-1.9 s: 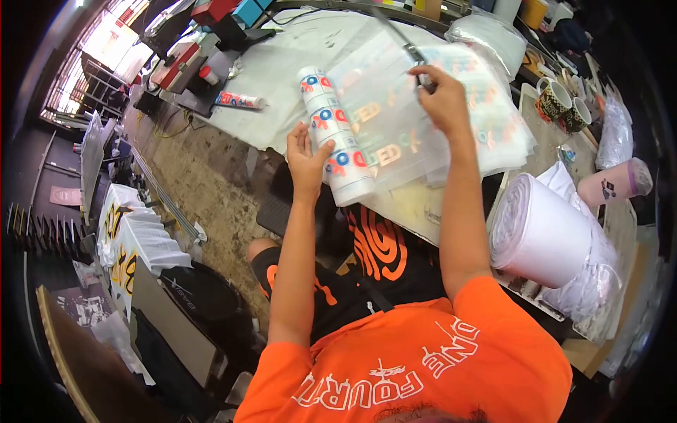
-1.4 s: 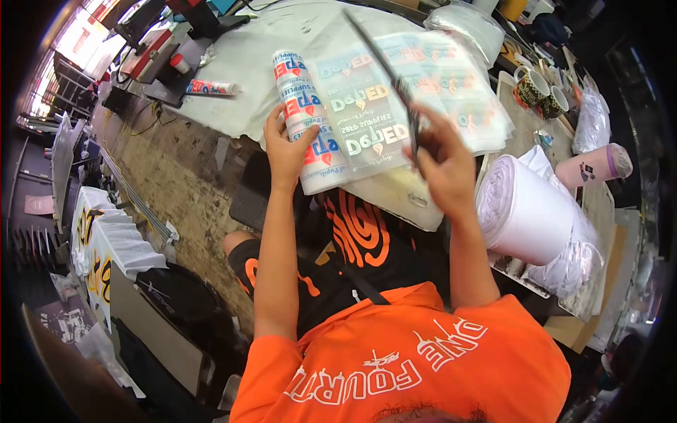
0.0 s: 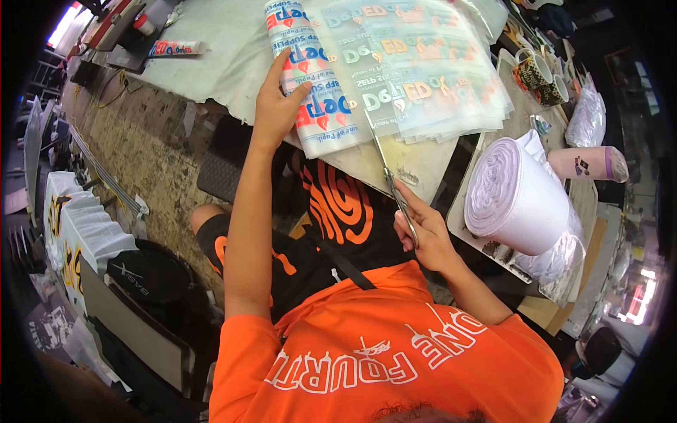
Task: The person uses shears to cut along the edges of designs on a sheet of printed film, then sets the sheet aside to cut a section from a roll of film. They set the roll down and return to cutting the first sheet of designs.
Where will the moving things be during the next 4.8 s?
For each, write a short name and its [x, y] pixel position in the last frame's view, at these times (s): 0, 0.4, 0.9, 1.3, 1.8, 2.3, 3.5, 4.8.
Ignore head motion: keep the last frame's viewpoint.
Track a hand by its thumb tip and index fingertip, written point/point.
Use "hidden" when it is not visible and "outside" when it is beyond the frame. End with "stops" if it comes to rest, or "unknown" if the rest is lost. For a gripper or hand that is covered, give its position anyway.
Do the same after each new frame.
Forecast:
metal shears: [387, 174] [387, 175] [385, 169] [385, 168] [379, 156] [373, 143] [357, 92] [341, 32]
right hand: [396, 212]/[393, 179] [394, 215]/[393, 181] [391, 205]/[390, 174] [390, 202]/[388, 171] [380, 185]/[380, 158] [373, 164]/[374, 141] [355, 109]/[366, 86] [336, 37]/[343, 36]

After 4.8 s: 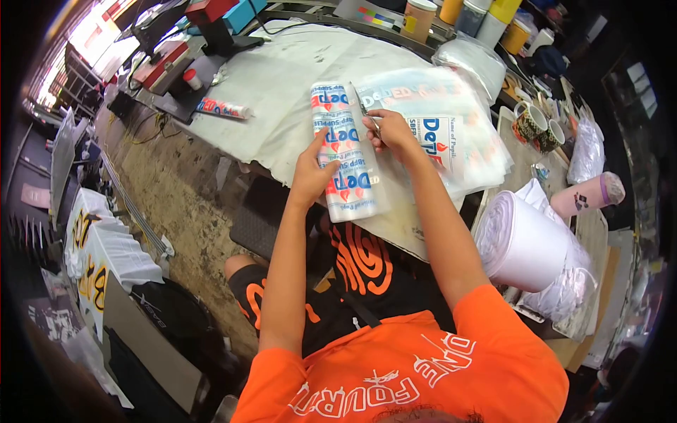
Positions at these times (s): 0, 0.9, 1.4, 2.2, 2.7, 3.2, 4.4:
metal shears: [364, 110] [350, 115] [371, 112] [400, 82] [432, 97] [445, 93] [496, 97]
roll of printed film: [342, 150] [323, 146] [324, 143] [332, 144] [350, 146] [332, 143] [363, 137]
left hand: [337, 162]/[328, 126] [320, 149]/[303, 121] [323, 153]/[302, 122] [280, 146]/[284, 127] [336, 174]/[328, 131] [390, 238]/[396, 217] [272, 188]/[242, 176]
right hand: [361, 116]/[365, 113] [344, 135]/[345, 126] [362, 133]/[361, 123] [391, 125]/[404, 92] [428, 135]/[436, 104] [443, 127]/[445, 103] [478, 121]/[489, 103]

